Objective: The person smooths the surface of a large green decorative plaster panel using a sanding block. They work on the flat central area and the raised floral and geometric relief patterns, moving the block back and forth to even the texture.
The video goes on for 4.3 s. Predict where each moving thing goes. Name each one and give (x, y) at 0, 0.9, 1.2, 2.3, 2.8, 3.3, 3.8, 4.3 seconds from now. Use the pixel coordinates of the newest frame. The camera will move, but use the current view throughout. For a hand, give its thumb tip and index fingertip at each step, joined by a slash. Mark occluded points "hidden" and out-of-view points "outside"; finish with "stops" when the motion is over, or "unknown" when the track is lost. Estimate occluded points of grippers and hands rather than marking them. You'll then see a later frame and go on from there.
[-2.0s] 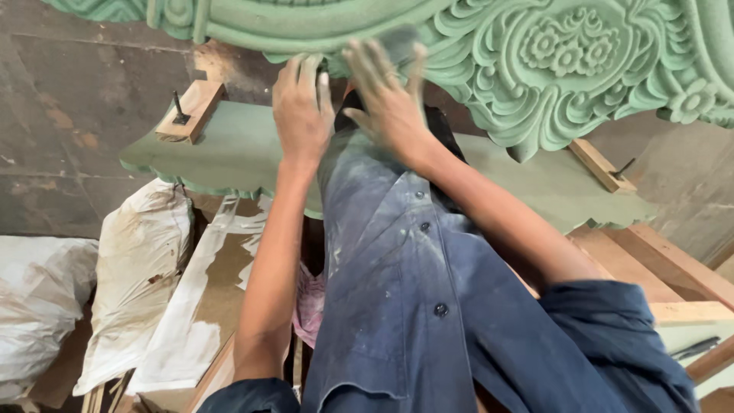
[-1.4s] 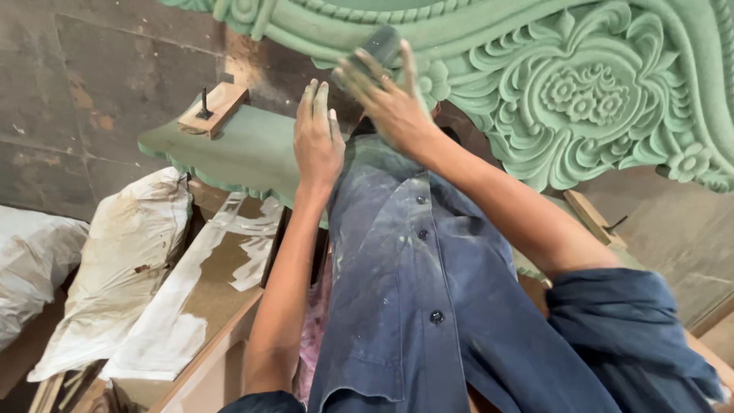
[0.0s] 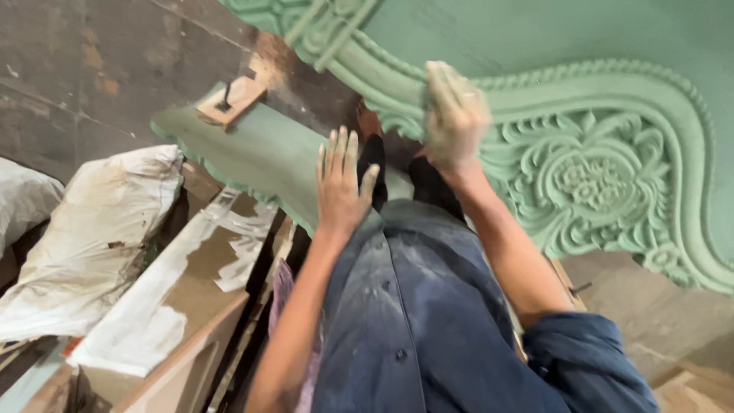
dark gray sanding block: hidden (369, 58) (425, 89) (533, 105) (566, 78) (643, 77) (713, 131) (720, 174)
left hand: (376, 163)/(352, 129) (342, 130)/(320, 101) (356, 127)/(336, 96) (465, 139)/(442, 91) (497, 137)/(483, 88) (589, 132)/(588, 81) (640, 122)/(664, 81) (689, 136)/(721, 100)
right hand: (424, 93)/(423, 70) (340, 102)/(348, 52) (381, 115)/(402, 68) (471, 109)/(504, 71) (531, 86)/(572, 47) (600, 98)/(637, 69) (660, 122)/(700, 105) (688, 160)/(722, 149)

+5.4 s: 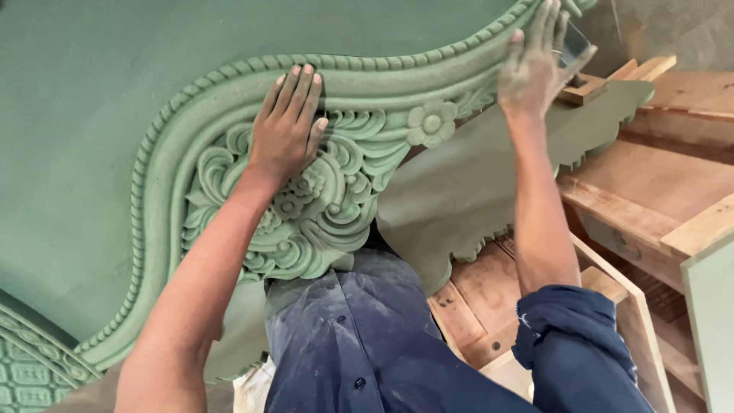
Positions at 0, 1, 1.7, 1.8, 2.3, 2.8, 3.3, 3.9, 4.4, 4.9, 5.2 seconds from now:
dark gray sanding block: (564, 44) (548, 45) (323, 62) (257, 87) (157, 295) (162, 324) (211, 317) (209, 288) (161, 316) (81, 314) (110, 315)
left hand: (322, 123)/(316, 81) (337, 145)/(334, 102) (255, 171)/(213, 156) (223, 230)/(184, 221) (174, 352)/(153, 347) (194, 384)/(181, 373) (199, 349)/(169, 343) (197, 319)/(161, 314) (189, 334)/(168, 323) (143, 390)/(140, 373) (146, 390)/(146, 372)
right hand: (514, 42)/(547, 10) (504, 63)/(540, 26) (294, 98)/(304, 40) (238, 120)/(233, 66) (172, 329)/(141, 305) (179, 346)/(145, 329) (232, 328)/(200, 327) (206, 290)/(198, 281) (158, 316)/(148, 310) (110, 329)/(85, 321) (135, 327)/(113, 320)

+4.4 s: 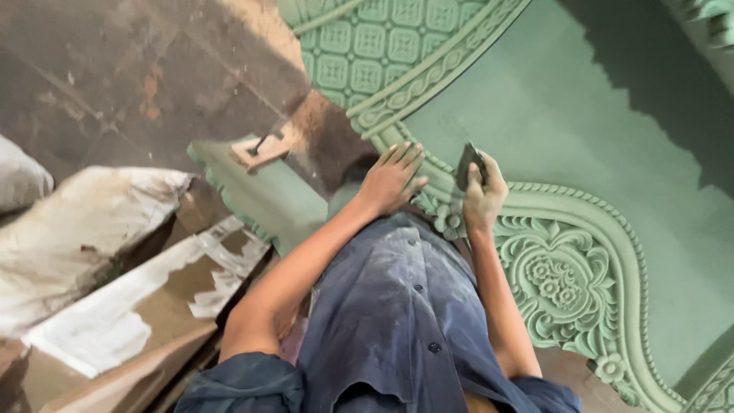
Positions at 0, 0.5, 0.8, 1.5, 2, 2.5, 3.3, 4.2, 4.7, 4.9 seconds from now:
dark gray sanding block: (469, 166) (441, 65) (399, 72) (348, 55) (340, 74) (323, 71) (470, 26) hidden hidden hidden
left hand: (424, 182)/(425, 153) (353, 136)/(348, 117) (320, 123)/(314, 106) (308, 116)/(305, 105) (310, 106)/(302, 92) (308, 99)/(293, 83) (378, 112)/(361, 72) (393, 27)/outside (389, 25)/outside (354, 18)/outside
right hand: (474, 166)/(475, 154) (402, 82)/(411, 53) (377, 95)/(376, 64) (336, 80)/(338, 43) (317, 114)/(308, 83) (307, 114)/(298, 81) (434, 42)/(458, 10) outside outside (359, 67)/(366, 25)

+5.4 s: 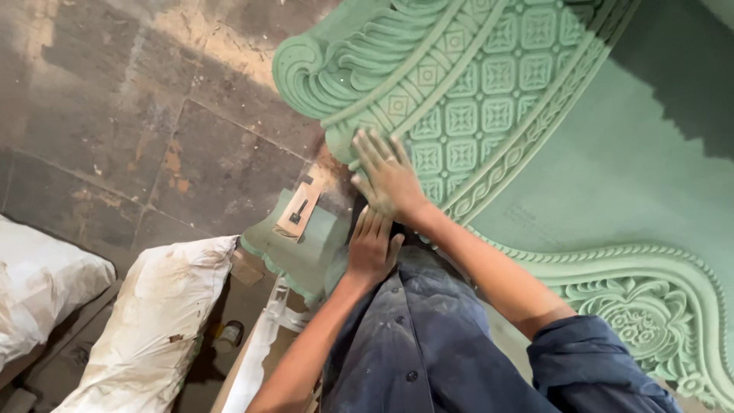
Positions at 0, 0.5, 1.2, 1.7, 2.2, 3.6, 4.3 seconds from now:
dark gray sanding block: (388, 149) (360, 89) hidden hidden hidden hidden hidden
left hand: (404, 231)/(391, 204) (325, 192)/(313, 166) (229, 94)/(225, 53) (187, 94)/(216, 65) (245, 26)/(265, 18) unknown
right hand: (365, 165)/(369, 124) (331, 106)/(348, 64) outside (222, 129)/(230, 91) (337, 162)/(330, 128) unknown

